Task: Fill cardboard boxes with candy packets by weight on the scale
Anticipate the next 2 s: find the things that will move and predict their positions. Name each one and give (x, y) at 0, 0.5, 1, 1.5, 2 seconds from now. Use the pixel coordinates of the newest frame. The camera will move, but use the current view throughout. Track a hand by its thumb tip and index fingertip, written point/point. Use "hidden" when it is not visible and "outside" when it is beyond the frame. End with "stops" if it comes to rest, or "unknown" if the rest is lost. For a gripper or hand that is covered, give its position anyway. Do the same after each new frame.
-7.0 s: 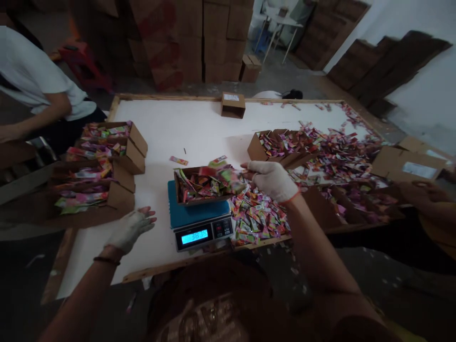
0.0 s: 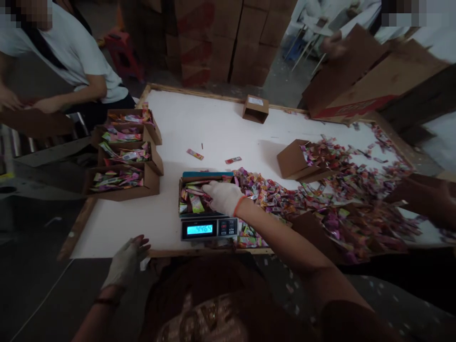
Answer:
small bunch of candy packets: (205, 193) (280, 178) hidden hidden hidden
left hand: (142, 238)/(142, 237) (150, 235)/(147, 230) (180, 196)/(172, 192) (139, 214)/(138, 213) (171, 187)/(170, 188)
right hand: (210, 197)/(202, 189) (288, 190)/(280, 184) (220, 200)/(219, 198) (274, 199)/(267, 194) (219, 201)/(214, 202)

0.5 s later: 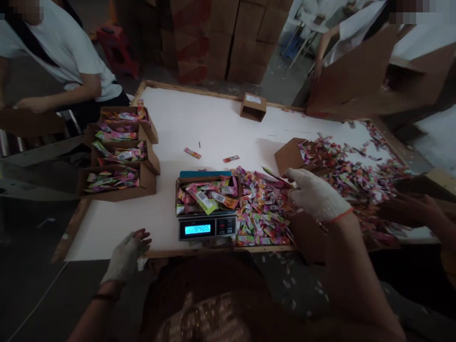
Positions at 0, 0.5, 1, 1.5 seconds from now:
left hand: (147, 236)/(144, 231) (177, 196)/(169, 193) (136, 215)/(135, 214) (168, 188)/(167, 188)
right hand: (286, 189)/(278, 183) (218, 200)/(216, 198) (272, 198)/(265, 193) (217, 201)/(211, 202)

